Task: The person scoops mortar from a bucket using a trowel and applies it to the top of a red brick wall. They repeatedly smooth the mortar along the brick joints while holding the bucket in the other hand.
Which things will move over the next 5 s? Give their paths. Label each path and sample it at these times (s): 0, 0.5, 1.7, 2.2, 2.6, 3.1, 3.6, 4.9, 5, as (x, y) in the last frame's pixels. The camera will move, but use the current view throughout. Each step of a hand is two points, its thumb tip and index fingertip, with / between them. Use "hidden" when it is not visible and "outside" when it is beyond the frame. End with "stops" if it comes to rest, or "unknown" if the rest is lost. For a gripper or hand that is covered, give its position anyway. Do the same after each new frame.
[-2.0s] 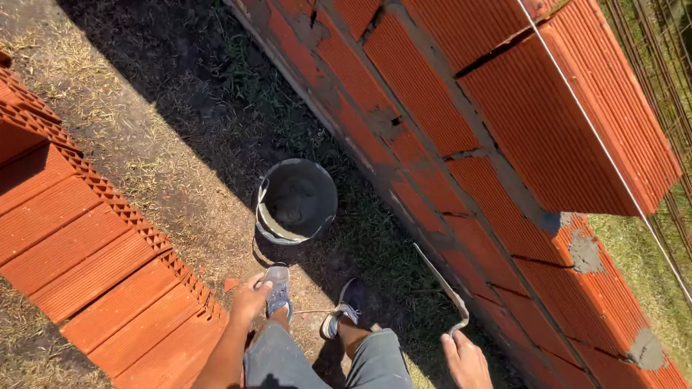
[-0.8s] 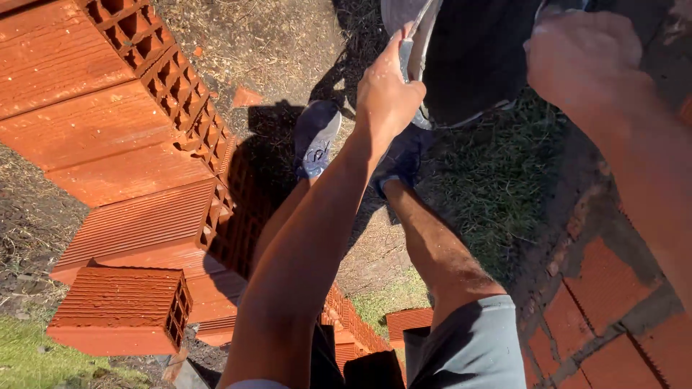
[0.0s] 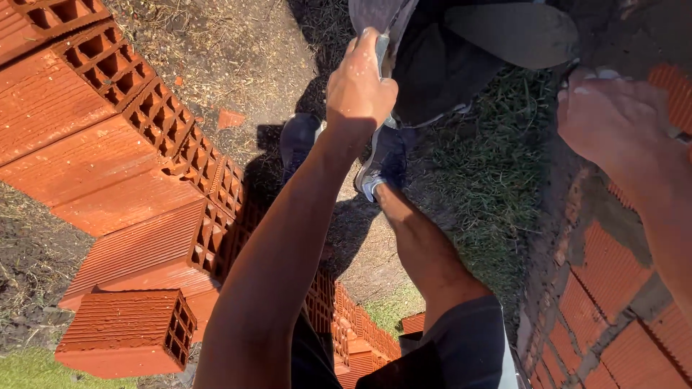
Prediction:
steel trowel with wooden handle: (517, 35) (456, 66) hidden hidden hidden hidden hidden hidden hidden
left hand: (380, 82)/(378, 39) (403, 96)/(389, 63) unknown
right hand: (558, 103)/(571, 70) (487, 109)/(493, 102) unknown

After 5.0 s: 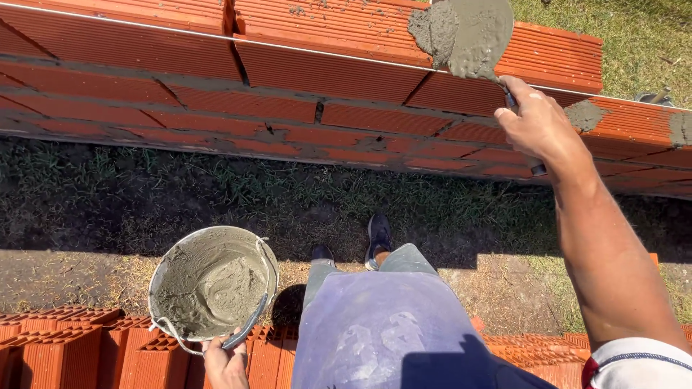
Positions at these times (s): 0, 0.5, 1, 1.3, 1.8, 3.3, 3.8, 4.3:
gray mortar bucket: (213, 284) (222, 279) (225, 278) (223, 283) (220, 277) (247, 303) (325, 331) (289, 300)
steel trowel with wooden handle: (479, 37) (483, 23) (442, 24) (497, 26) (496, 28) (468, 47) (451, 29) (394, 121)
left hand: (227, 337)/(216, 334) (240, 335)/(224, 335) (240, 331)/(222, 330) (240, 336)/(225, 331) (237, 333)/(220, 331) (288, 346)/(277, 348) (363, 352)/(356, 352) (340, 336)/(310, 348)
right hand: (500, 111)/(503, 76) (503, 106)/(506, 71) (471, 102)/(468, 66) (512, 110)/(513, 78) (512, 110)/(518, 72) (542, 45)/(564, 41) (539, 16)/(558, 4) unknown

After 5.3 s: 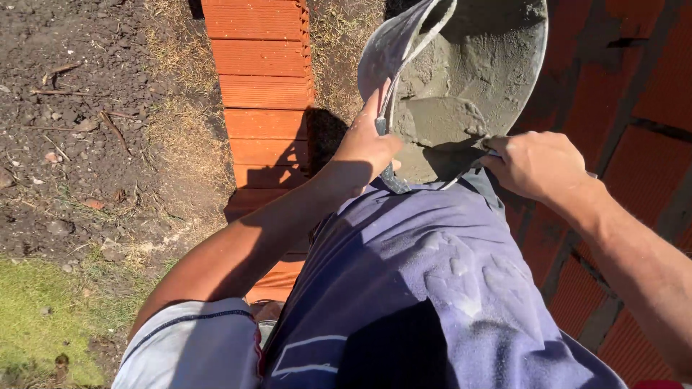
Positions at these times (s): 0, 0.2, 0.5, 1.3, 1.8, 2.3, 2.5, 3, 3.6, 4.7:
gray mortar bucket: (452, 84) (477, 68) (553, 24) outside outside outside outside outside outside outside
steel trowel with wooden handle: (441, 122) (455, 109) (549, 76) outside outside outside outside outside outside outside
left hand: (387, 142)/(386, 82) (399, 135)/(384, 70) (443, 96)/(436, 19) outside outside outside outside outside outside outside
right hand: (479, 161)/(495, 157) (501, 151)/(515, 146) (602, 148)/(602, 160) outside outside outside outside outside outside outside

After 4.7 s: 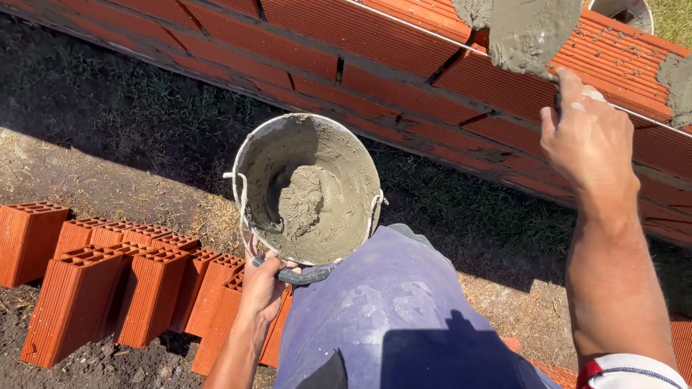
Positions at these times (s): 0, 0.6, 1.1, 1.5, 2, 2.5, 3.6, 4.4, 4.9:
gray mortar bucket: (307, 191) (314, 200) (234, 180) (169, 156) (130, 131) (175, 133) (124, 104) stops
steel trowel with wooden handle: (530, 32) (402, 137) (288, 147) (225, 177) (185, 166) outside outside outside outside
left hand: (285, 266)/(266, 230) (298, 277)/(279, 244) (227, 239)/(198, 204) (157, 218)/(131, 181) (126, 222)/(95, 192) (158, 212)/(142, 185) (71, 168)/(75, 140) (74, 164)/(75, 132) (69, 164)/(70, 132)
right hand: (547, 112)/(562, 73) (475, 168)/(494, 184) (310, 129)/(320, 131) (266, 175)/(282, 169) (233, 176)/(243, 173) (356, 15)/(354, 34) (399, 93)/(412, 63) (254, 1)/outside (331, 53)/(353, 4)

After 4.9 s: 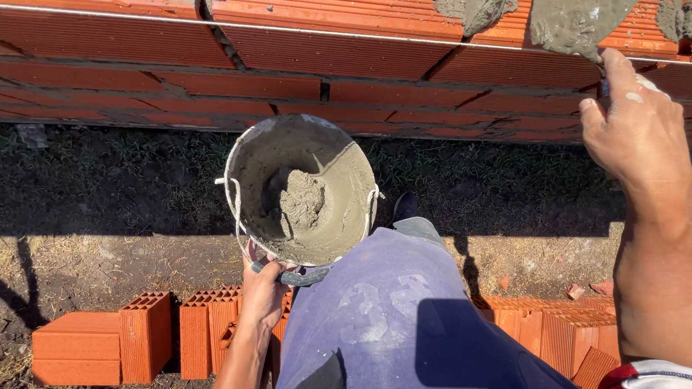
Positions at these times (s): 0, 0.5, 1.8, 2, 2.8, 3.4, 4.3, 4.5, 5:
gray mortar bucket: (301, 192) (309, 193) (328, 197) (354, 212) (402, 244) (395, 231) (338, 196) (329, 187) (305, 177)
steel trowel with wooden handle: (577, 22) (533, 20) (507, 14) (564, 16) (413, 221) (429, 230) outside (594, 9) (531, 7)
left hand: (284, 268)/(260, 235) (287, 266)/(265, 233) (317, 273)/(282, 240) (348, 286)/(310, 250) (407, 306)/(358, 274) (401, 317)/(354, 280) (323, 269)/(292, 236) (304, 260)/(276, 219) (271, 244)/(251, 205)
right hand: (581, 105)/(602, 55) (555, 84)/(573, 22) (543, 98)/(545, 42) (559, 100)/(561, 57) (451, 235)/(465, 223) (525, 242)/(504, 239) (637, 68)/(644, 63) (615, 72)/(631, 67) (554, 67)/(574, 47)

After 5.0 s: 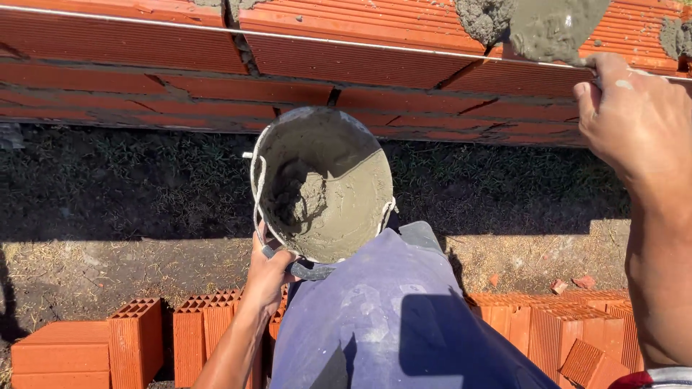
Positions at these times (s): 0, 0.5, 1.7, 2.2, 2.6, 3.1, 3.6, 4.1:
gray mortar bucket: (322, 186) (321, 182) (337, 183) (333, 186) (332, 184) (335, 180) (334, 178) (333, 175)
steel trowel with wooden handle: (555, 26) (557, 27) (535, 28) (516, 32) (548, 29) (534, 29) (535, 26) (569, 22)
left hand: (291, 256)/(266, 215) (292, 252)/(267, 212) (307, 252)/(282, 213) (303, 256)/(273, 217) (305, 252)/(277, 216) (305, 249)/(280, 212) (304, 247)/(279, 209) (304, 244)/(280, 205)
right hand: (576, 85)/(594, 66) (563, 93)/(580, 75) (563, 87)/(574, 60) (553, 91)/(562, 64) (566, 91)/(575, 63) (561, 95)/(569, 67) (551, 88)/(558, 56) (580, 87)/(592, 60)

